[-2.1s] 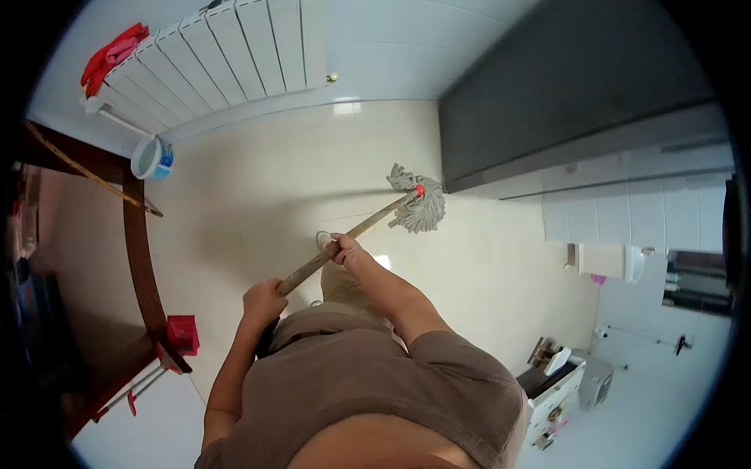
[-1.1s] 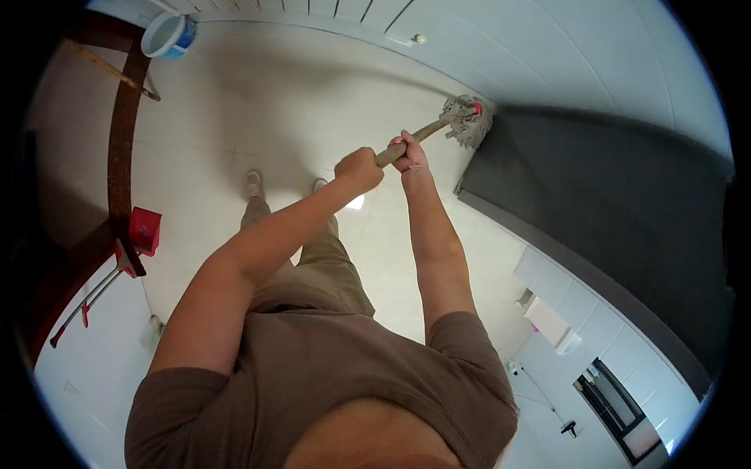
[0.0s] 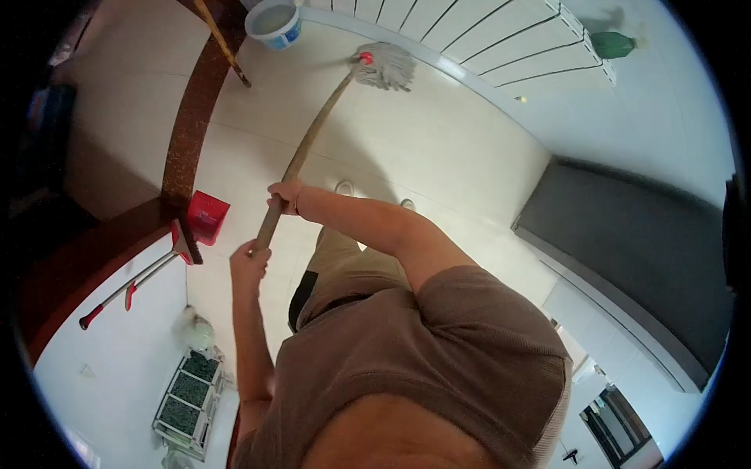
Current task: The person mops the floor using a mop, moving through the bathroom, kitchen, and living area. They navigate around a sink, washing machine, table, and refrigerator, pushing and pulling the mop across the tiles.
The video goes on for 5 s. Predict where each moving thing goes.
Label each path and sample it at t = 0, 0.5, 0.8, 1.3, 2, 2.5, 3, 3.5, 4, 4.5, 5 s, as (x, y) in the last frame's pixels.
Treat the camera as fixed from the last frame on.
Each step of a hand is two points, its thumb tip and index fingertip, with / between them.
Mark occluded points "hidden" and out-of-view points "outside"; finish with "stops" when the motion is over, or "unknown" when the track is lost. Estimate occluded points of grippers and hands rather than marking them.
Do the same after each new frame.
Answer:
wooden-handled grey string mop: (310, 138) (285, 126) (310, 126) (353, 111) (346, 131) (303, 127) (304, 122) (374, 120) (489, 155) (512, 191) (406, 158)
left hand: (268, 248)/(261, 238) (281, 250)/(277, 244) (121, 218)/(104, 185) unknown
right hand: (270, 185)/(274, 187) (263, 183)/(269, 185) (305, 175)/(309, 182) (372, 148)/(372, 153) (338, 152)/(341, 155) (295, 160)/(298, 164) (288, 138)/(291, 147) (331, 114)/(331, 121) (442, 139)/(439, 145) (474, 175)/(471, 178) (354, 146)/(352, 151)

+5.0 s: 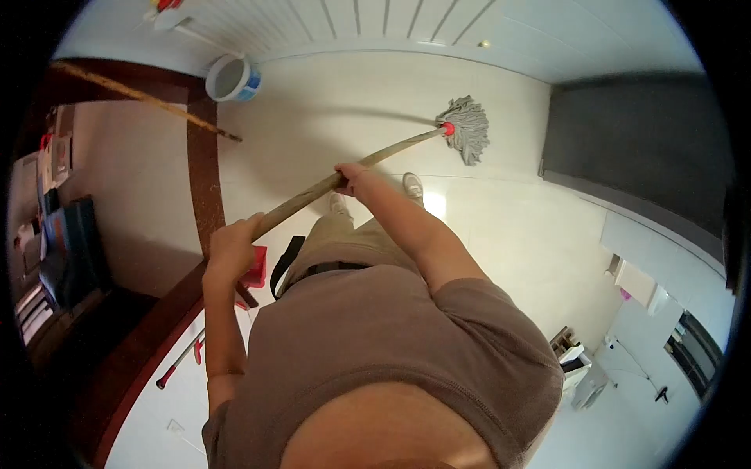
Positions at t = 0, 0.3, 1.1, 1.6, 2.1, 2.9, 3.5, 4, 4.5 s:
wooden-handled grey string mop: (375, 157) (270, 187) (262, 193) (407, 194) (447, 239) (235, 232) (197, 217) (300, 204) (449, 288)
left hand: (248, 238)/(261, 213) (177, 311)/(180, 288) (180, 336)/(176, 307) (276, 271)/(282, 244) (341, 277)/(356, 263) (136, 331)/(138, 313) (140, 329)/(137, 313) (162, 279)/(173, 260) (366, 296)/(384, 288)
right hand: (335, 163)/(336, 167) (240, 211)/(245, 215) (229, 216)/(234, 217) (357, 181)/(357, 186) (409, 218)/(409, 221) (211, 247)/(213, 241) (180, 233)/(182, 234) (260, 184)/(260, 185) (428, 254)/(423, 253)

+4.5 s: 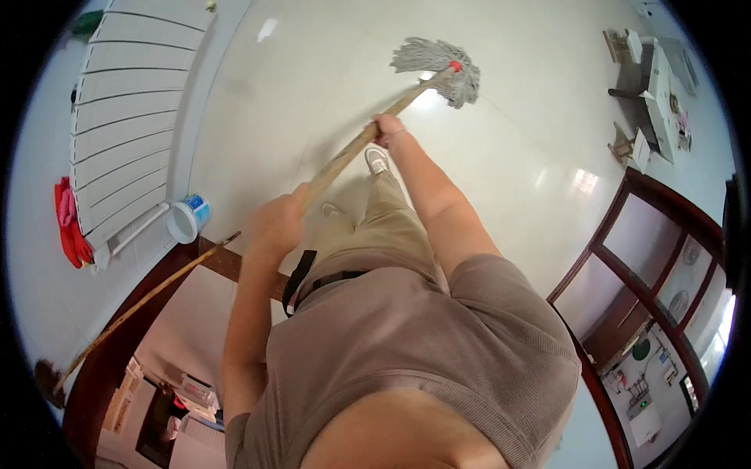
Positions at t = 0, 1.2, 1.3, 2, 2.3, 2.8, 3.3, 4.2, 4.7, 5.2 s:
wooden-handled grey string mop: (399, 106) (213, 219) (214, 216) (412, 162) (477, 195) (372, 197) (252, 193) (454, 279) (433, 282) (354, 174)
left hand: (294, 211)/(302, 186) (140, 357)/(134, 333) (137, 353)/(132, 329) (276, 233)/(294, 207) (387, 241)/(402, 218) (231, 258)/(248, 234) (135, 313)/(137, 286) (395, 286)/(416, 280) (382, 270)/(398, 267) (163, 182)/(188, 165)
right hand: (371, 113)/(368, 118) (186, 237)/(187, 239) (184, 235)/(185, 236) (371, 144)/(370, 145) (444, 178)/(443, 181) (327, 180)/(325, 187) (208, 189)/(210, 191) (436, 238)/(433, 235) (413, 241)/(408, 239) (297, 136)/(290, 139)

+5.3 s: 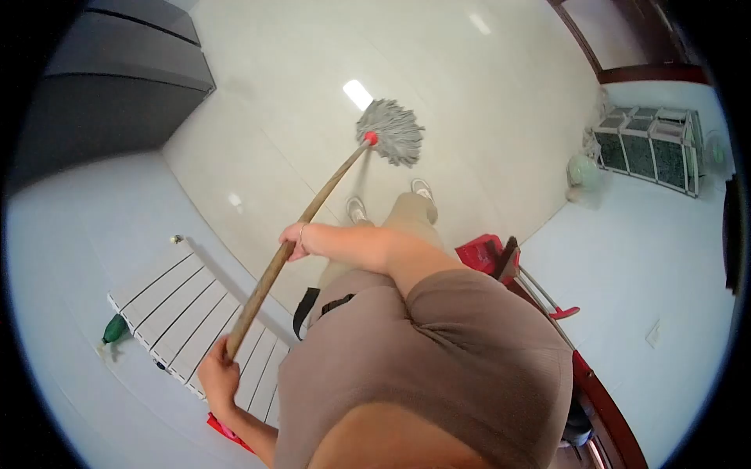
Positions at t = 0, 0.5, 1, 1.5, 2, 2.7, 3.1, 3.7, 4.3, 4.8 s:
wooden-handled grey string mop: (318, 199) (348, 129) (468, 33) outside outside outside outside outside outside outside
left hand: (230, 359)/(227, 334) (275, 279)/(266, 250) (442, 78)/(440, 62) outside outside outside outside outside (640, 40)/(627, 43) outside/(604, 1)
right hand: (279, 237)/(282, 241) (310, 162)/(315, 162) (431, 51)/(432, 54) outside outside outside outside outside (517, 33)/(513, 34) outside/(526, 3)

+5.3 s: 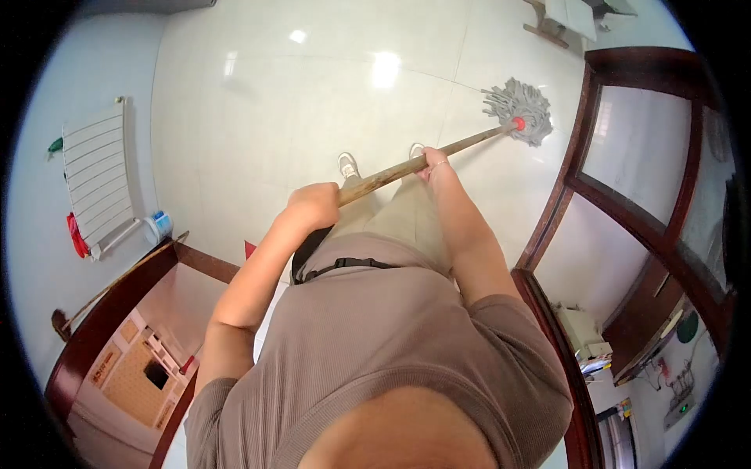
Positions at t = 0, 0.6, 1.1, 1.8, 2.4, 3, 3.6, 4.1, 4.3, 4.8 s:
wooden-handled grey string mop: (454, 147) (259, 183) (228, 152) (441, 85) (501, 157) (285, 165) (226, 145) (357, 53) (451, 62) (556, 169)
left hand: (326, 203)/(328, 197) (174, 308)/(175, 302) (188, 282)/(187, 277) (320, 137)/(324, 130) (390, 153)/(398, 148) (179, 278)/(181, 274) (196, 259)/(194, 256) (250, 153)/(250, 147) (342, 122)/(347, 116) (504, 146)/(511, 145)
right hand: (420, 144)/(420, 148) (239, 217)/(244, 222) (221, 181)/(227, 179) (419, 83)/(419, 85) (466, 141)/(465, 142) (249, 203)/(253, 210) (219, 170)/(223, 168) (319, 62)/(321, 63) (407, 55)/(410, 56) (532, 137)/(528, 136)

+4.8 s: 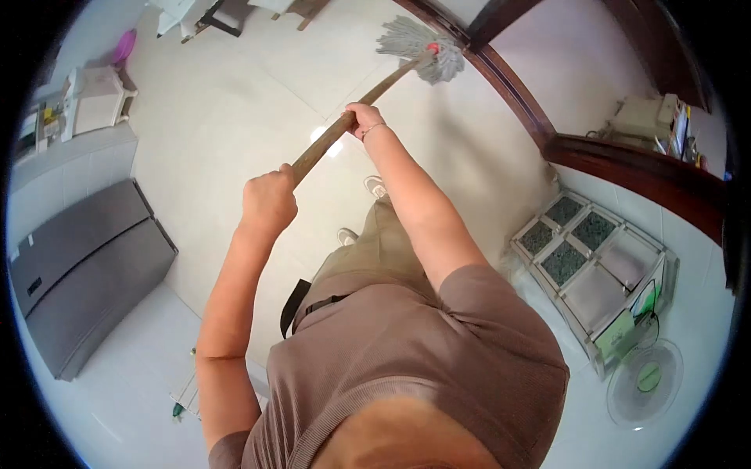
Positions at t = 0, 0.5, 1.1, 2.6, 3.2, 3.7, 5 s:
wooden-handled grey string mop: (370, 97) (461, 155) (331, 154) (440, 215) (348, 200) (237, 169) (342, 153)
left hand: (281, 183)/(283, 175) (362, 189)/(367, 183) (207, 209)/(212, 204) (329, 208)/(334, 200) (215, 183)/(225, 177) (99, 191)/(106, 183) (221, 176)/(229, 169)
right hand: (347, 101)/(349, 103) (435, 148)/(438, 150) (302, 160)/(305, 160) (423, 186)/(422, 189) (322, 175)/(322, 178) (207, 144)/(209, 144) (323, 138)/(328, 138)

